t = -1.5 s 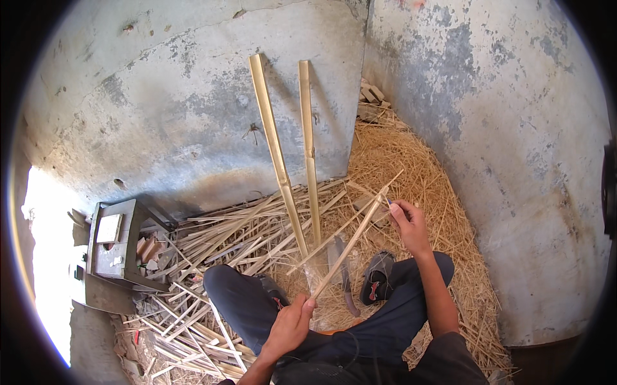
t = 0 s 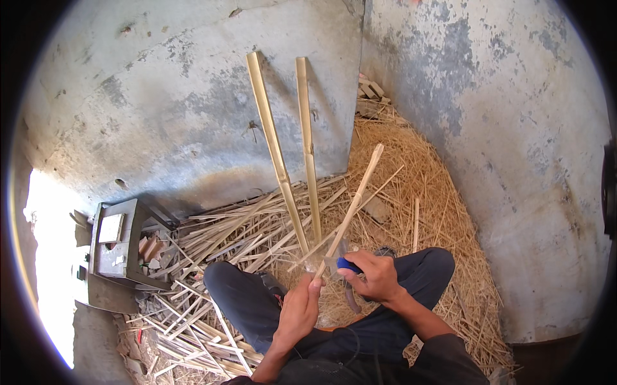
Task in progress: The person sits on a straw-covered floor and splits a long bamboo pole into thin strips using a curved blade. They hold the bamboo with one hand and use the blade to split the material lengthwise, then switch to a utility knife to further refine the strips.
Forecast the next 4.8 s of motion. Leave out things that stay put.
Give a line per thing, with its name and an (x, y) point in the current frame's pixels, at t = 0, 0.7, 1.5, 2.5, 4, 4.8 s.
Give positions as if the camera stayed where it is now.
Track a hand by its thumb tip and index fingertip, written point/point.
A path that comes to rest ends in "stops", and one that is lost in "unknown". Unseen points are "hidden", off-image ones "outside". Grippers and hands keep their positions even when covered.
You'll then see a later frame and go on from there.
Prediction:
bamboo strip: (337, 239) (336, 239) (335, 238) (328, 255) (331, 257) (332, 260)
blue utility knife: (344, 264) (347, 256) (341, 256) (386, 195) (389, 188) (408, 188)
left hand: (316, 281)/(320, 283) (317, 286)/(309, 286) (315, 284)/(307, 282) (299, 301)/(298, 304) (317, 296)/(305, 284) (309, 300)/(304, 292)
right hand: (340, 271)/(346, 258) (343, 263)/(348, 252) (338, 264)/(344, 252) (380, 198)/(386, 194) (382, 191)/(387, 184) (389, 195)/(388, 195)

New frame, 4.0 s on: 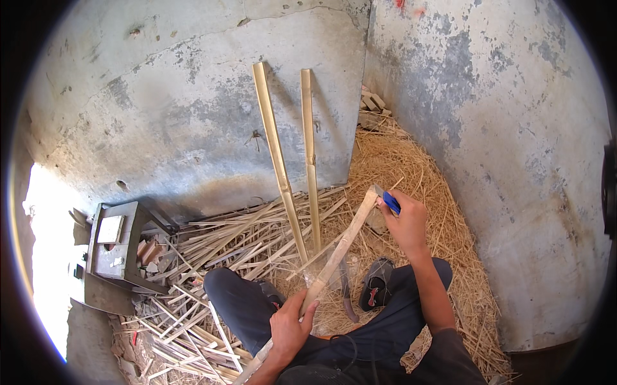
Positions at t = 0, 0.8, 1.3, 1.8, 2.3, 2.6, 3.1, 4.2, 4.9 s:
bamboo strip: (331, 266) (332, 268) (305, 255) (326, 237) (338, 235) (334, 236) (332, 239) (337, 239) (331, 243)
blue utility knife: (389, 199) (407, 199) (412, 192) (367, 246) (336, 269) (335, 269) (337, 263) stops
left hand: (316, 303)/(304, 292) (308, 307)/(304, 300) (284, 297)/(298, 300) (301, 283)/(318, 288) (315, 281)/(319, 283) (317, 282)/(311, 280) (316, 278)/(307, 278) (323, 280)/(314, 274) (317, 284)/(309, 284)
right hand: (382, 202)/(387, 195) (389, 206)/(388, 206) (402, 193)/(400, 183) (359, 252)/(361, 239) (334, 278)/(341, 263) (333, 277)/(340, 262) (336, 269)/(341, 255) stops

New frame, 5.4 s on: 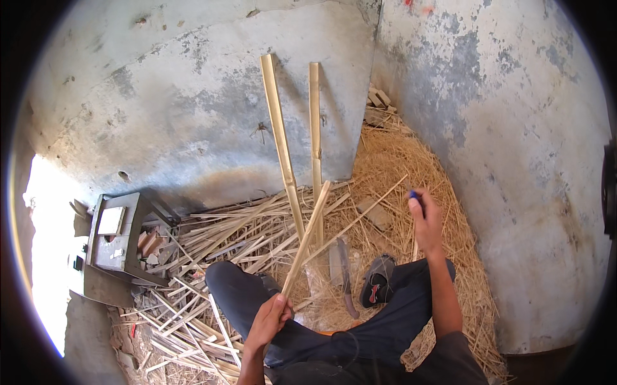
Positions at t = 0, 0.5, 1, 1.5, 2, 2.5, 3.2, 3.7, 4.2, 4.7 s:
bamboo strip: (301, 252) (339, 233) (335, 236) (342, 243) (339, 243) (345, 257) (346, 246) (346, 272) (329, 249) (340, 242)
blue utility knife: (414, 196) (338, 266) (341, 259) (387, 231) (341, 269) (395, 226) (353, 257) (405, 205) (365, 249) (342, 265)
left hand: (281, 294)/(292, 308) (317, 280)/(318, 286) (320, 279)/(311, 280) (312, 289)/(316, 303) (323, 284)/(316, 283) (318, 301)/(315, 308) (323, 289)/(322, 298) (314, 315)/(314, 323) (306, 289)/(319, 304) (322, 280)/(326, 287)
right hand: (411, 200)/(409, 200) (335, 275)/(341, 262) (341, 259)/(348, 250) (377, 236)/(382, 230) (339, 272)/(346, 262) (386, 228)/(389, 225) (347, 263)/(356, 255) (399, 206)/(402, 201) (361, 253)/(366, 243) (338, 273)/(345, 262)

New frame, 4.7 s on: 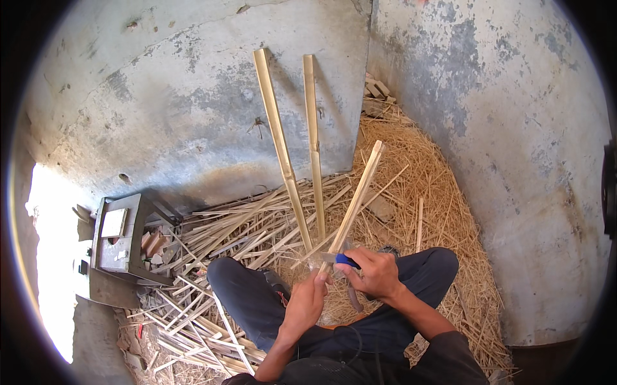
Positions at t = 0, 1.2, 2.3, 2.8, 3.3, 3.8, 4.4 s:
bamboo strip: (340, 235) (327, 255) (318, 254) (331, 252) (333, 254) (334, 255) (318, 252)
blue utility knife: (342, 259) (374, 203) (412, 197) (387, 199) (380, 198) (385, 196) (404, 190)
left hand: (322, 274)/(327, 281) (303, 296)/(305, 306) (300, 299)/(297, 305) (311, 298)/(304, 303) (312, 299)/(305, 304) (312, 301)/(306, 305) (299, 294)/(300, 301)
right hand: (339, 267)/(346, 255) (369, 206)/(376, 202) (399, 195)/(405, 191) (367, 200)/(373, 193) (370, 199)/(374, 195) (370, 198)/(372, 199) (389, 186)/(389, 185)

